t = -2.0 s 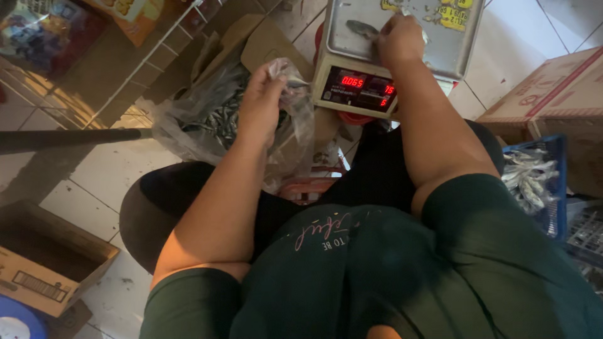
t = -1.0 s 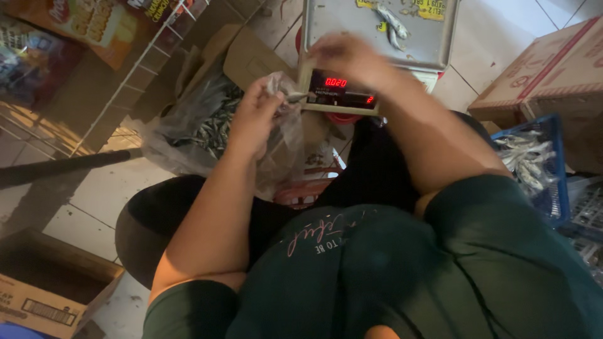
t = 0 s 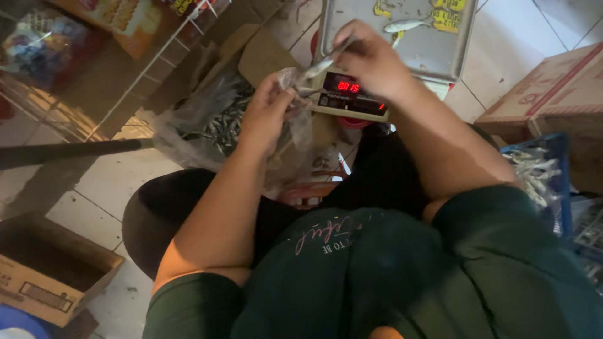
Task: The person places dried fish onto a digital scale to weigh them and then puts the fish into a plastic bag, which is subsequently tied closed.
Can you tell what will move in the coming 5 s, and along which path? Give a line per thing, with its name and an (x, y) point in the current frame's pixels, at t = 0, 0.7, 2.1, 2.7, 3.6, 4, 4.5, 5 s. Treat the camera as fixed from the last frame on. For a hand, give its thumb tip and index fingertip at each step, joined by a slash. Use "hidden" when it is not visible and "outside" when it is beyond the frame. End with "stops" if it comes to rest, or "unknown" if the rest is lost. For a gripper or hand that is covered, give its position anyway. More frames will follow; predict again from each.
small clear plastic bag: (293, 89) (296, 90) (309, 89) (297, 103) (309, 89) (297, 90) (296, 86) (289, 78)
small dried fish: (405, 25) (401, 19) (320, 76) hidden hidden hidden hidden hidden
small dried fish: (397, 40) (397, 40) (397, 40) (401, 54) (339, 88) hidden hidden hidden
left hand: (291, 91)/(292, 77) (286, 87)/(290, 74) (302, 95)/(303, 77) (287, 102)/(288, 88) (302, 96)/(302, 72) (297, 100)/(296, 75) (272, 89)/(262, 65) (281, 93)/(271, 68)
right hand: (336, 59)/(338, 46) (422, 19)/(416, 1) (327, 75)/(323, 67) (395, 58)/(391, 53) (338, 90)/(345, 79) (310, 102)/(306, 88) (325, 79)/(322, 73) (344, 75)/(339, 55)

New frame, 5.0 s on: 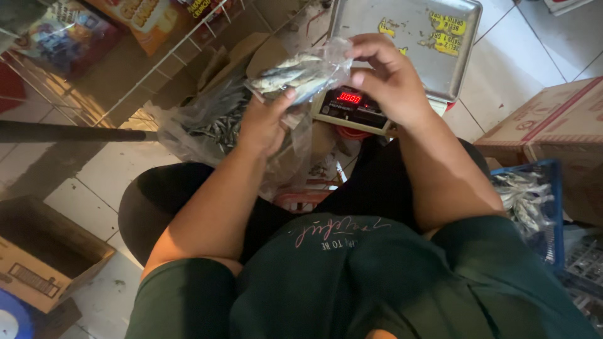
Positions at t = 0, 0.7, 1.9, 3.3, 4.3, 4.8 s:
small clear plastic bag: (300, 77) (303, 90) (314, 106) (322, 70) (318, 118) (319, 118)
left hand: (291, 91)/(284, 69) (282, 85)/(289, 71) (291, 94)/(295, 87) (276, 91)/(276, 77) (326, 127)/(334, 135) (322, 120)/(322, 138)
right hand: (351, 77)/(348, 58) (343, 73)/(334, 71) (360, 83)/(357, 75) (396, 52)/(370, 45) (359, 69)/(349, 59) (352, 67)/(351, 61)

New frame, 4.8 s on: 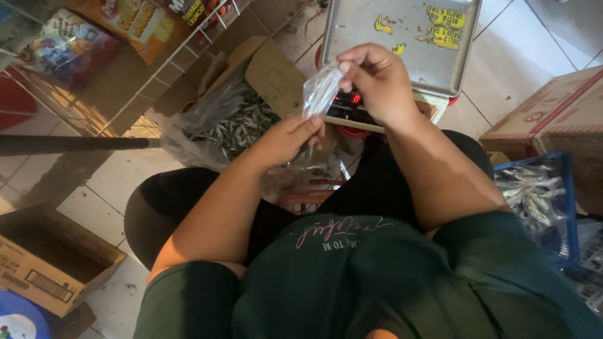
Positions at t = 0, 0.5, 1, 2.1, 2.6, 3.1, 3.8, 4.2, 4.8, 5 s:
small clear plastic bag: (314, 118) (315, 135) (315, 117) (299, 157) (310, 135) (338, 160) (438, 227) (372, 133) (342, 126) (341, 124)
left hand: (317, 120)/(319, 138) (321, 143)/(317, 152) (314, 124)/(312, 140) (312, 138)/(309, 156) (306, 122)/(304, 144) (322, 141)/(323, 135) (419, 189)/(438, 191) (359, 100)/(361, 94) (334, 107)/(334, 102) (338, 109)/(338, 102)
right hand: (344, 64)/(342, 59) (316, 107)/(314, 102) (331, 100)/(326, 80) (315, 141)/(293, 116) (330, 114)/(302, 93) (339, 139)/(330, 149) (413, 153)/(408, 151) (375, 112)/(372, 103) (346, 114)/(348, 103) (347, 115)/(360, 97)

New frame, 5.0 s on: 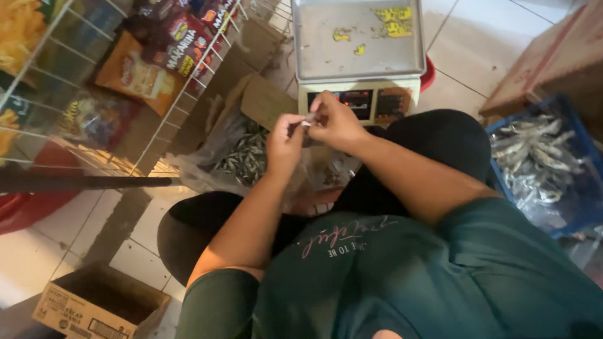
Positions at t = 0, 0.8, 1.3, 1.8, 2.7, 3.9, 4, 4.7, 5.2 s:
small clear plastic bag: (307, 137) (308, 135) (313, 140) (362, 142) (537, 184) hidden hidden hidden hidden
left hand: (304, 124)/(303, 119) (306, 126)/(309, 120) (306, 124)/(314, 118) (350, 114)/(362, 117) (429, 146)/(434, 125) (158, 124)/(155, 116) (162, 125)/(160, 120) (174, 127)/(175, 122) (173, 130)/(173, 121)
right hand: (309, 128)/(316, 110) (312, 128)/(317, 119) (315, 129)/(314, 124) (366, 108)/(371, 93) (534, 178)/(539, 179) (260, 161)/(259, 157) (254, 167)/(251, 163) (222, 168)/(221, 167) (240, 174)/(238, 169)

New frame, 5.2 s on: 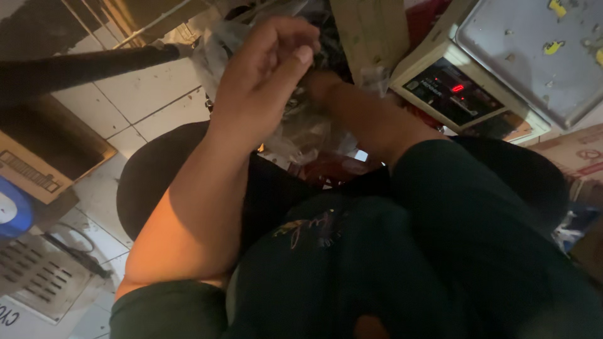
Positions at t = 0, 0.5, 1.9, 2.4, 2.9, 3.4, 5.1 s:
handful of dried fish: hidden (395, 58) (566, 43) stops
left hand: (306, 56)/(314, 37) (348, 50)/(352, 29) (318, 24)/(323, 6) (309, 25)/(318, 11) (308, 30)/(315, 15) (318, 33)/(327, 18) (367, 34)/(372, 12)
right hand: (296, 93)/(293, 80) (398, 83)/(399, 55) (309, 70)/(303, 62) (291, 67)/(286, 62) (303, 67)/(305, 63) (317, 62)/(315, 50) unknown

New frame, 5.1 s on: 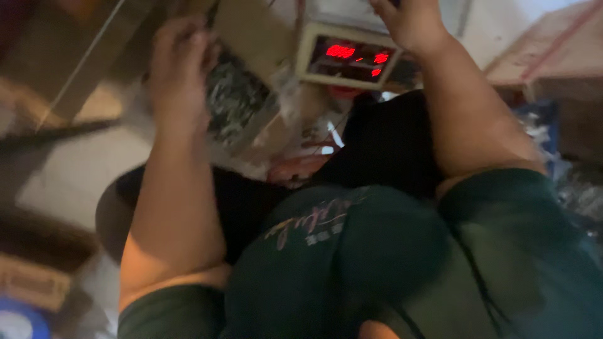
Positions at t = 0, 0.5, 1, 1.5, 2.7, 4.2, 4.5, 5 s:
left hand: (197, 37)/(194, 22) (158, 44)/(172, 53) (139, 57)/(139, 47) (145, 42)/(153, 41) (213, 36)/(213, 22) (190, 33)/(192, 20) (182, 39)/(187, 33) (144, 59)/(149, 54)

